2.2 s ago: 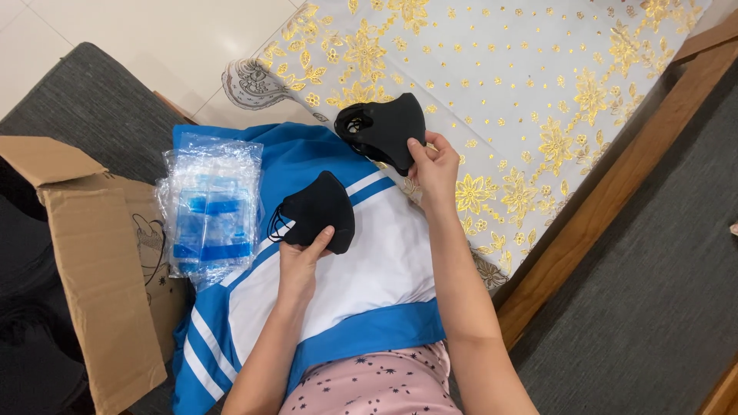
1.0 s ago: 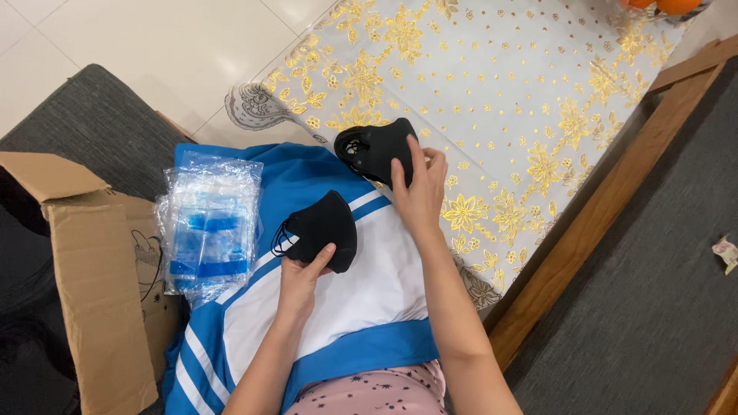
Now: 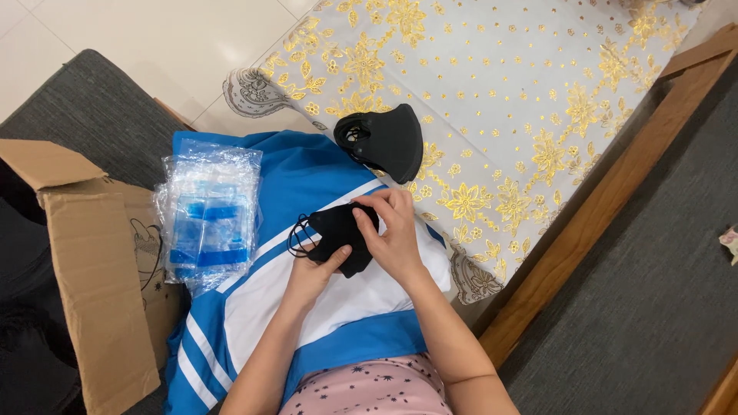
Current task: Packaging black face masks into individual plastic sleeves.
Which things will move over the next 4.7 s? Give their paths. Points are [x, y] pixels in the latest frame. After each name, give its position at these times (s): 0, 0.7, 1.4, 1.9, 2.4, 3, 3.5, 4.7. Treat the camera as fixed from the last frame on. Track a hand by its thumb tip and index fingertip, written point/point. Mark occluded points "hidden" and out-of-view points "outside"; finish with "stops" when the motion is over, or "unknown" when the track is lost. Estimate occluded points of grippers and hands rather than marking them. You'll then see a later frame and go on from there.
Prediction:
black face mask: [343, 234] [337, 205] [391, 139] [391, 140] [390, 139] [391, 141] hidden hidden
black face mask: hidden [324, 234] [320, 218] [321, 218] [325, 219] [329, 217] [376, 146] hidden
left hand: [353, 246]/[347, 247] [343, 236]/[332, 236] [336, 233]/[328, 232] [336, 232]/[329, 229] [341, 233]/[334, 233] [345, 234]/[337, 235] [340, 240]/[332, 219] [372, 162]/[362, 110]
right hand: [354, 209]/[351, 200] [365, 200]/[364, 194] [408, 156]/[417, 149] [410, 154]/[429, 145] [404, 160]/[414, 146] [353, 225]/[355, 218] [398, 159]/[400, 157] [392, 163]/[417, 138]

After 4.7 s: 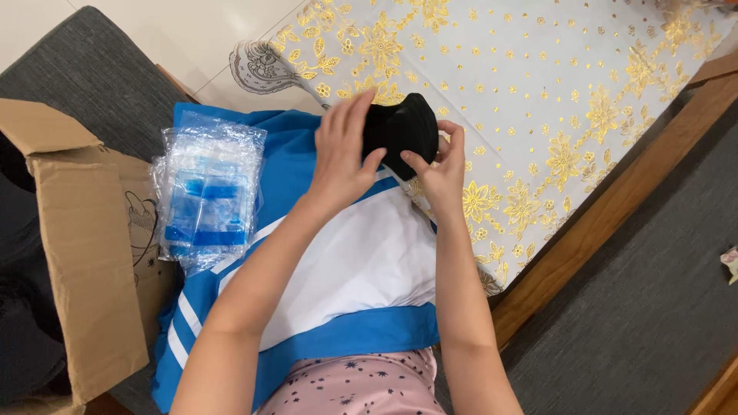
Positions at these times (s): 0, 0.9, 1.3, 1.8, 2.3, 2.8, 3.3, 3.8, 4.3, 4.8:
stack of black face masks: [398, 136] [405, 139] [400, 146] [344, 227] [336, 232] [341, 232] [345, 229] stops
left hand: [382, 151]/[376, 95] [390, 142]/[425, 122] [385, 155]/[413, 117] [339, 225]/[331, 184] [318, 212]/[335, 198] [250, 198]/[221, 179] [211, 207]/[162, 193] [236, 208]/[217, 195] [248, 211]/[235, 201] [248, 217]/[242, 212]
right hand: [402, 153]/[431, 129] [417, 164]/[431, 135] [418, 165]/[425, 143] [360, 235]/[358, 210] [355, 237]/[355, 216] [353, 232]/[361, 224] [355, 232]/[360, 211] stops

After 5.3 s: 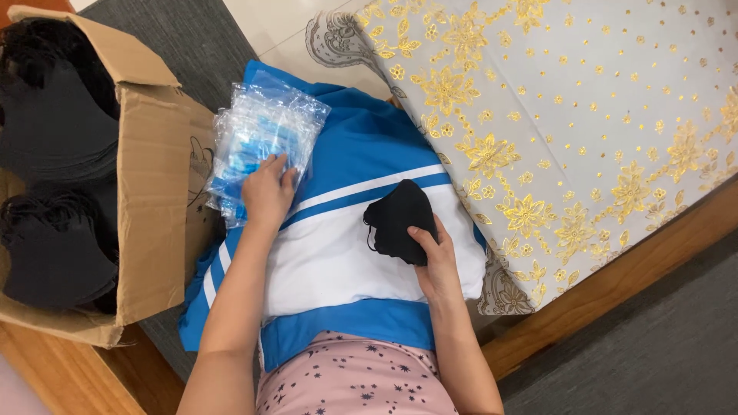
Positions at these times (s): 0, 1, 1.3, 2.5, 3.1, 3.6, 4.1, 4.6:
stack of black face masks: [401, 221] [474, 215] [460, 221] [461, 223] [468, 222] [437, 232] [427, 205] [421, 223]
clear plastic sleeve with blue strip: [263, 156] [372, 184] [371, 185] [393, 174] [430, 185] [412, 210] [421, 207] [415, 224]
left hand: [293, 171]/[287, 160] [398, 220]/[404, 183] [391, 209]/[399, 185] [405, 210]/[401, 215] [428, 244]/[433, 242] [400, 235]/[398, 192] [415, 246]/[413, 209] [394, 223]/[399, 197]
right hand: [406, 228]/[412, 208] [452, 236]/[470, 215] [438, 242]/[453, 213] [430, 233]/[444, 205] [436, 241]/[452, 207] [436, 238]/[440, 214] [424, 234]/[442, 203] [449, 238]/[459, 212]

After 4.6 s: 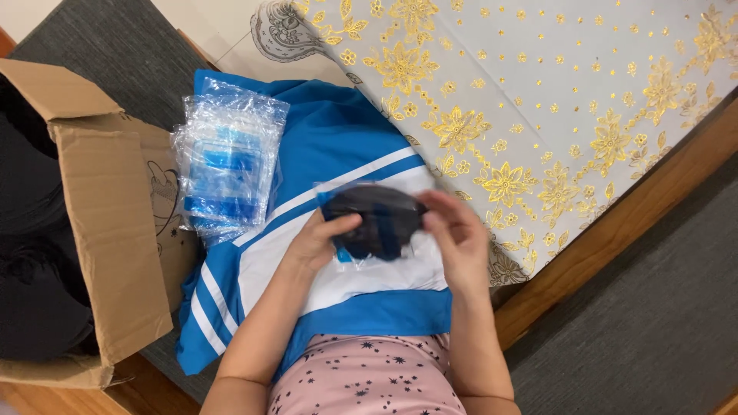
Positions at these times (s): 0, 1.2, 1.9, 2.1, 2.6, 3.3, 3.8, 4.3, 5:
stack of black face masks: [374, 220] [540, 144] [566, 95] [581, 103] stops
clear plastic sleeve with blue strip: [371, 221] [537, 146] [563, 96] [578, 105] stops
thick stack of black face masks: hidden hidden outside outside outside outside [259, 136] [438, 153] [445, 126]
left hand: [366, 216]/[368, 188] [332, 198]/[335, 175] [94, 273]/[86, 248] outside outside outside [239, 159]/[236, 125] [424, 182]/[392, 107] [429, 136]/[466, 87]
right hand: [425, 222]/[431, 194] [545, 153]/[596, 142] [555, 136]/[614, 135] [557, 176]/[591, 165] [538, 166]/[552, 155] [534, 168]/[544, 154] [442, 179]/[473, 153] [431, 165]/[458, 140] [450, 153]/[477, 118]

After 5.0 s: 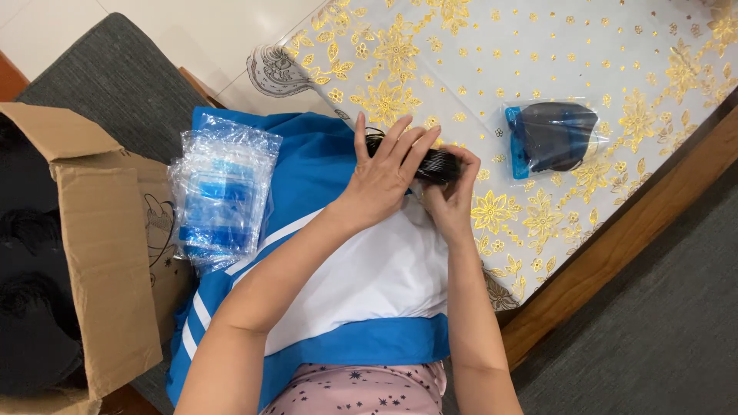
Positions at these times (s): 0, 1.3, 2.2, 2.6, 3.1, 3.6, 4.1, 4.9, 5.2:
thick stack of black face masks: [422, 161] [368, 191] [334, 203] [323, 204] [316, 204] [323, 213] stops
black face mask: hidden hidden [357, 197] [389, 158] [398, 149] stops
left hand: [407, 171]/[436, 127] [370, 232]/[370, 211] [353, 215]/[341, 200] [343, 219]/[327, 201] [338, 219]/[323, 202] [343, 227]/[331, 208] [351, 226]/[340, 212] [349, 222]/[339, 219] [344, 225]/[334, 217]
right hand: [429, 186]/[452, 153] [392, 196]/[409, 170] [363, 223]/[357, 213] [409, 177]/[410, 173] [416, 168]/[429, 151] [405, 182]/[409, 162] [364, 223]/[379, 189] [351, 235]/[348, 226] [368, 220]/[367, 216]

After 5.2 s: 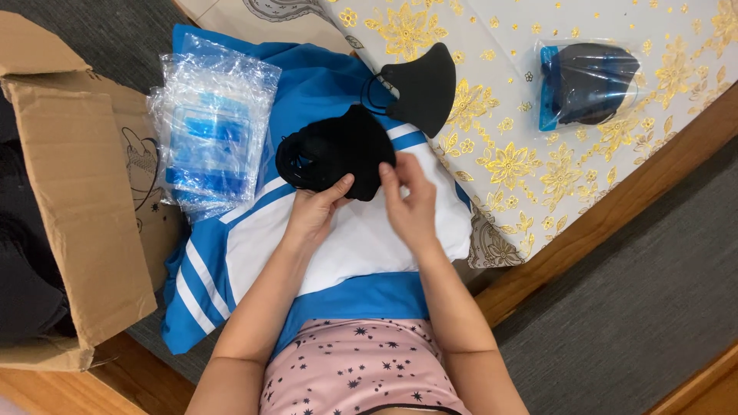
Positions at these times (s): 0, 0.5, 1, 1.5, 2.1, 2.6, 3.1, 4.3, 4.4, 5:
thick stack of black face masks: [332, 154] [324, 150] [325, 151] [334, 156] [349, 166] [342, 164] [333, 157] [337, 159] [337, 160] [352, 166]
black face mask: [367, 148] [428, 83] [424, 86] [432, 77] [431, 85] [431, 85] [431, 85] hidden hidden hidden
black face mask: hidden hidden hidden hidden hidden [371, 155] [365, 163] [431, 83] stops
left hand: [357, 171]/[344, 162] [347, 167]/[334, 154] [349, 169]/[336, 155] [356, 171]/[345, 158] [371, 180]/[359, 167] [372, 170]/[357, 163] [362, 175]/[352, 163] [360, 175]/[346, 156] [360, 175]/[348, 158] [373, 180]/[362, 167]
right hand: [384, 166]/[383, 161] [446, 111]/[451, 102] [433, 116]/[454, 91] [426, 117]/[433, 88] [386, 170]/[407, 130] [380, 177]/[381, 161] [392, 160]/[387, 153] [449, 111]/[467, 97] [448, 111]/[467, 97] [416, 141]/[414, 129]

